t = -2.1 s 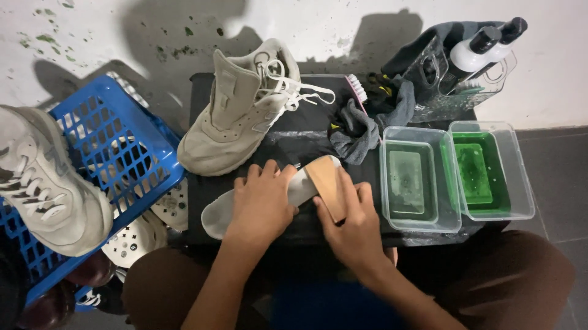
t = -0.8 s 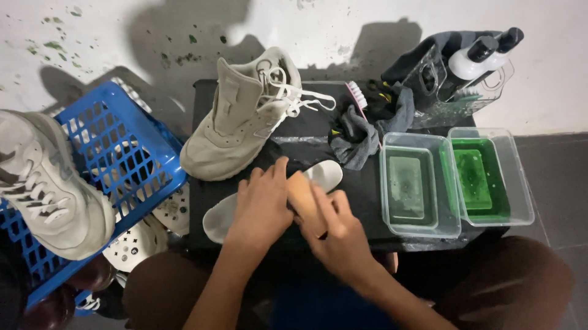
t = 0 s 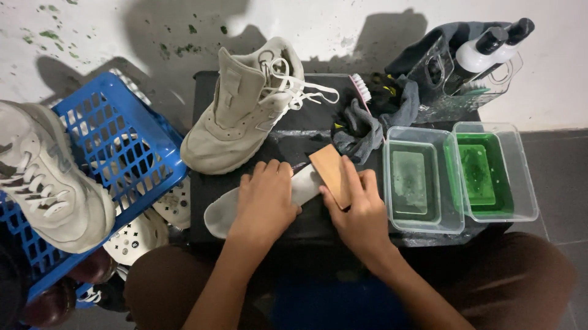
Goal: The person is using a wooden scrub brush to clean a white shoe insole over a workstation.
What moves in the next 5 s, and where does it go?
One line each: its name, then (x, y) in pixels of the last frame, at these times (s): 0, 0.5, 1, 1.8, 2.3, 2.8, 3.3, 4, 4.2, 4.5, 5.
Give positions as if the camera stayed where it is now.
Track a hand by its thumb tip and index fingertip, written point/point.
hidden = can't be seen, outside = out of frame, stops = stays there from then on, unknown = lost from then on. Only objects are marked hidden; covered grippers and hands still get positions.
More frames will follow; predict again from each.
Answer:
wooden scrub brush: (333, 176) (320, 189) (328, 184) (316, 193) (323, 188) (326, 187) (319, 200) (332, 190) (321, 201) (320, 203) (330, 200)
right hand: (319, 195)/(339, 163) (313, 202)/(333, 169) (313, 204)/(333, 169) (309, 205)/(331, 172) (310, 210)/(328, 172) (318, 205)/(339, 168) (315, 212)/(335, 172) (321, 209)/(344, 173) (318, 214)/(339, 176) (318, 216)/(339, 178) (318, 220)/(340, 182)

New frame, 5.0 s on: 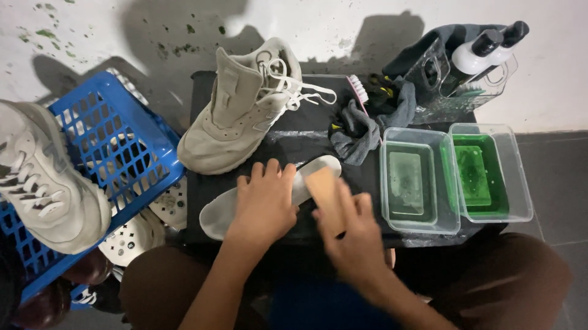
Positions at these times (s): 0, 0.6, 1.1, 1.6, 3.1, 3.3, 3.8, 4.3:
wooden scrub brush: (326, 199) (328, 198) (331, 192) (323, 196) (327, 186) (314, 196) (326, 182) (317, 190)
right hand: (314, 219)/(336, 181) (314, 220)/(336, 181) (319, 211)/(342, 176) (316, 208)/(336, 172) (317, 202)/(338, 169) (307, 209)/(325, 175) (311, 203)/(330, 171) (313, 200)/(331, 167)

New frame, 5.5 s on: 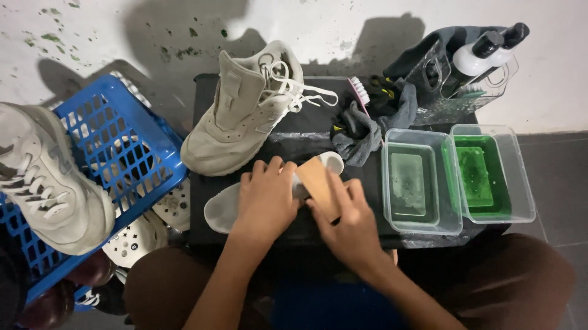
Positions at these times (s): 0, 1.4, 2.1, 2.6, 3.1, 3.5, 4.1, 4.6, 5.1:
wooden scrub brush: (319, 188) (326, 181) (315, 187) (325, 177) (324, 179) (321, 182) (327, 182) (324, 184) (318, 187)
left hand: (297, 201)/(291, 174) (296, 200)/(289, 171) (296, 200)/(290, 167) (297, 202)/(288, 165) (290, 209)/(278, 180) (295, 206)/(283, 180) (290, 218)/(280, 180) (285, 229)/(283, 177) (287, 227)/(273, 173)
right hand: (314, 197)/(335, 166) (311, 201)/(330, 168) (305, 203)/(322, 168) (315, 193)/(333, 162) (318, 189)/(336, 158) (308, 200)/(326, 168) (318, 193)/(337, 163) (319, 194)/(338, 159) (310, 202)/(330, 163)

